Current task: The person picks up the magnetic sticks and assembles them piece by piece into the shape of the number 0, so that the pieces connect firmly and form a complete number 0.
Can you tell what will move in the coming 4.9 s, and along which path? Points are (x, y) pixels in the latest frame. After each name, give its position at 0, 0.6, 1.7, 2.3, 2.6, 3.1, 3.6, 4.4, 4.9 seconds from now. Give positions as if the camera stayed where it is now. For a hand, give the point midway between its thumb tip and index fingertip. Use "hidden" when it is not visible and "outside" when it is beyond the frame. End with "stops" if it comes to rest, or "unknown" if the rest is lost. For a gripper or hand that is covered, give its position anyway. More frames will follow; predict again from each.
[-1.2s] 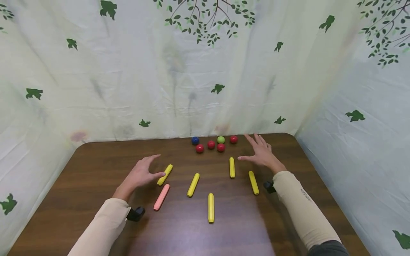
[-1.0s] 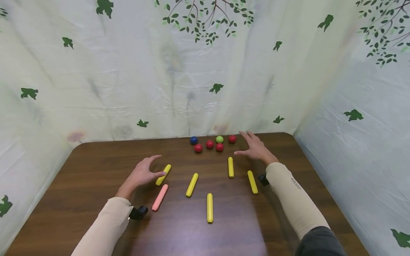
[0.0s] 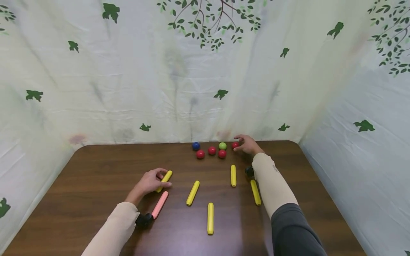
yellow magnetic stick: (165, 180) (164, 180) (182, 169) (196, 167) (199, 166) stops
red magnetic ball: (236, 146) (235, 146) (236, 146) (236, 146) (237, 146) (237, 146) (237, 145) (226, 153) (218, 164)
left hand: (164, 179) (161, 180) (179, 170) (191, 168) (194, 167) stops
right hand: (228, 144) (228, 146) (229, 146) (229, 146) (230, 146) (230, 147) (230, 146) (219, 153) (210, 164)

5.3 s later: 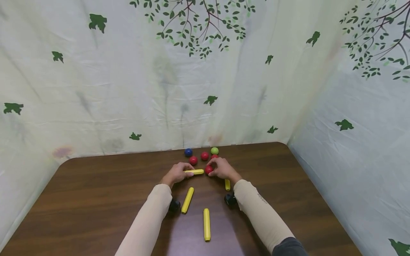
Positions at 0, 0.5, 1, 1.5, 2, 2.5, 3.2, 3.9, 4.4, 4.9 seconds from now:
blue magnetic ball: (188, 153) (188, 153) (188, 153) (188, 153) (188, 153) (188, 153) (185, 154) (178, 163) (177, 174) (177, 175)
left hand: (188, 173) (188, 173) (187, 173) (180, 172) (176, 158) (182, 151) (182, 154) (174, 163) (172, 174) (172, 174)

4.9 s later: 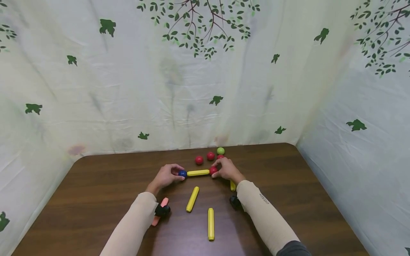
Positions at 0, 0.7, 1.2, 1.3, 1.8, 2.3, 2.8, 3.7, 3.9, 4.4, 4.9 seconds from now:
pink magnetic stick: (160, 212) (160, 212) (160, 212) (160, 212) (160, 212) (160, 212) (161, 212) (162, 204) (165, 199) (172, 194) (177, 191)
left hand: (178, 174) (178, 173) (169, 173) (167, 175) (160, 193) (157, 206) (158, 209) (158, 200) (161, 196) (167, 192) (172, 190)

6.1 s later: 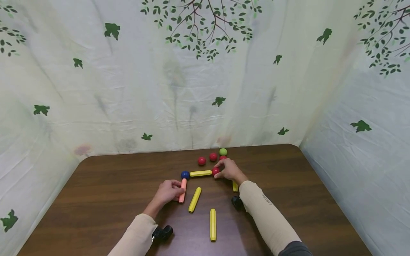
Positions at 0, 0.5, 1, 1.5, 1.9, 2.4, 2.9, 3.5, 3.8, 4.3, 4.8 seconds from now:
left hand: (178, 189) (177, 188) (176, 177) (180, 172) stops
right hand: (208, 172) (208, 172) (208, 173) (209, 173) (208, 172) (208, 172) (208, 172) (216, 163) stops

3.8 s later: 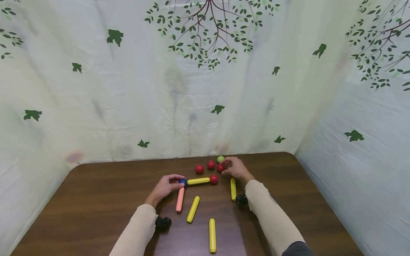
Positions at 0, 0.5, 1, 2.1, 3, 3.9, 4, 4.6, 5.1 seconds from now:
red magnetic ball: (221, 168) (221, 168) (222, 168) (205, 189) (181, 210) (176, 218) stops
right hand: (216, 168) (213, 169) (214, 169) (197, 189) (174, 213) (169, 220) (169, 220) (171, 219) (173, 219)

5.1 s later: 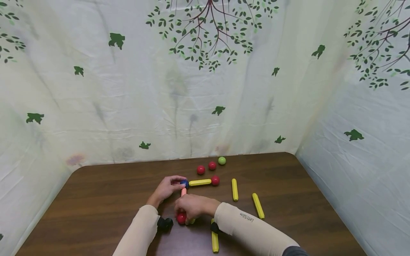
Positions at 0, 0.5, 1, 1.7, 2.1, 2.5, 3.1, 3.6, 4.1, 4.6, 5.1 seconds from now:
yellow magnetic stick: (192, 221) (192, 221) (192, 221) (195, 211) (197, 212) (199, 215) (196, 218) (197, 221) (194, 226) (192, 231) (187, 239)
right hand: (175, 220) (175, 221) (175, 216) (188, 213) (190, 214) (192, 216) (189, 220) (184, 216) (183, 216) (181, 218) (176, 226)

